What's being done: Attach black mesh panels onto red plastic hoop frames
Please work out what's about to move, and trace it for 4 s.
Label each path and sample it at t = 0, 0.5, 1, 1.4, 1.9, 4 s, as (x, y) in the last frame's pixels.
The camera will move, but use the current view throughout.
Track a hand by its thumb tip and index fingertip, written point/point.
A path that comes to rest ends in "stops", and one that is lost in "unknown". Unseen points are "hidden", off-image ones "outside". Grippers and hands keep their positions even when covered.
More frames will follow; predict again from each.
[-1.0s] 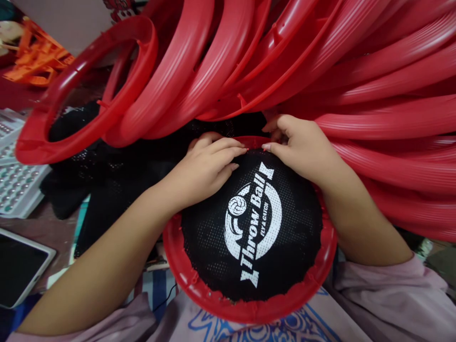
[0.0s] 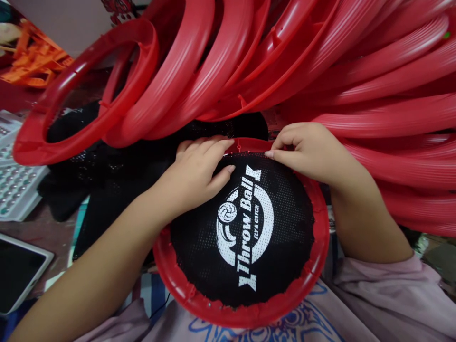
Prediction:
red plastic cover ring: (85, 92) (85, 92) (85, 92) (85, 92) (85, 92) (194, 219)
left hand: (231, 166)/(233, 144) (232, 167)/(230, 144) (231, 166)/(226, 141) stops
right hand: (269, 153)/(270, 160) (272, 148)/(273, 157) (281, 161)/(277, 168) (281, 158)/(281, 165) (284, 155)/(284, 165) (162, 124)/(172, 170)

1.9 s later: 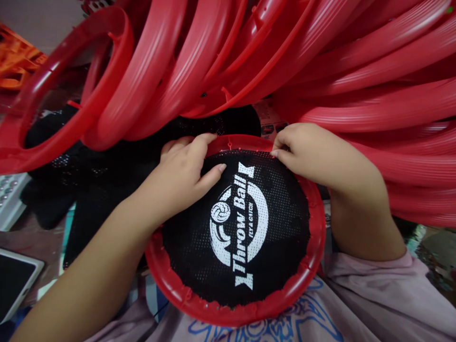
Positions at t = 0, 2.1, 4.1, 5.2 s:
red plastic cover ring: (63, 90) (187, 220) hidden hidden
right hand: (278, 150)/(277, 161) (123, 124)/(147, 174) unknown

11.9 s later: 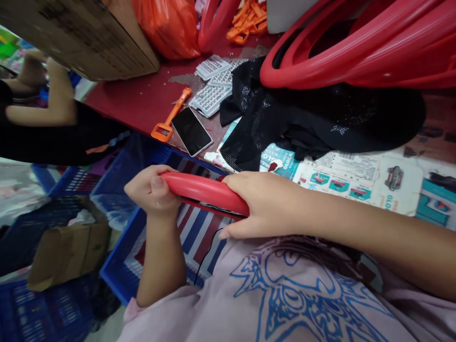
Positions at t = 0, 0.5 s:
right hand: (218, 237)/(228, 202) (229, 215)/(232, 202)

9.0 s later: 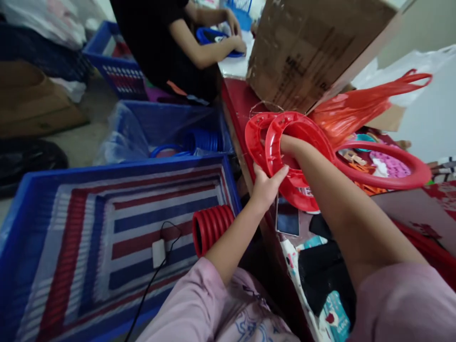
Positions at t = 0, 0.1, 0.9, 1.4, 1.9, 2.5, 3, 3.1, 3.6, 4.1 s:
red plastic hoop half with pegs: (301, 161) (306, 166) (315, 184) (381, 210) outside hidden hidden hidden hidden hidden
thin pale string: (262, 109) (262, 109) (417, 133) hidden hidden hidden hidden hidden hidden hidden
left hand: (288, 164)/(268, 151) (284, 164)/(263, 153) (286, 185)/(278, 172) (339, 227)/(317, 201) outside outside (435, 327)/(430, 320) (384, 319)/(404, 287) unknown

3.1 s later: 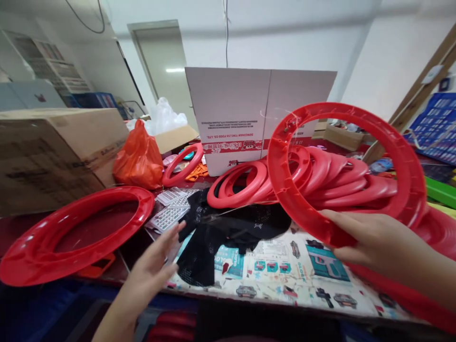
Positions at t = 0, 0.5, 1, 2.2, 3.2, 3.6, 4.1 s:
red plastic hoop half with pegs: (346, 181) (317, 198) (329, 178) (309, 163) (229, 145) (211, 159) (243, 209)
thin pale string: (200, 214) (216, 242) (232, 193) hidden hidden hidden hidden
left hand: (177, 256)/(176, 227) (184, 186)/(191, 178) (152, 260)/(158, 240) (202, 262)/(228, 263) (232, 239)/(238, 238) (244, 234)/(245, 231) (267, 273)/(271, 265)
right hand: (338, 237)/(315, 215) (346, 264)/(317, 262) (350, 244)/(324, 240) (328, 226)/(309, 211) (260, 269)/(257, 255) (244, 244)/(243, 245) (268, 247)/(271, 251)

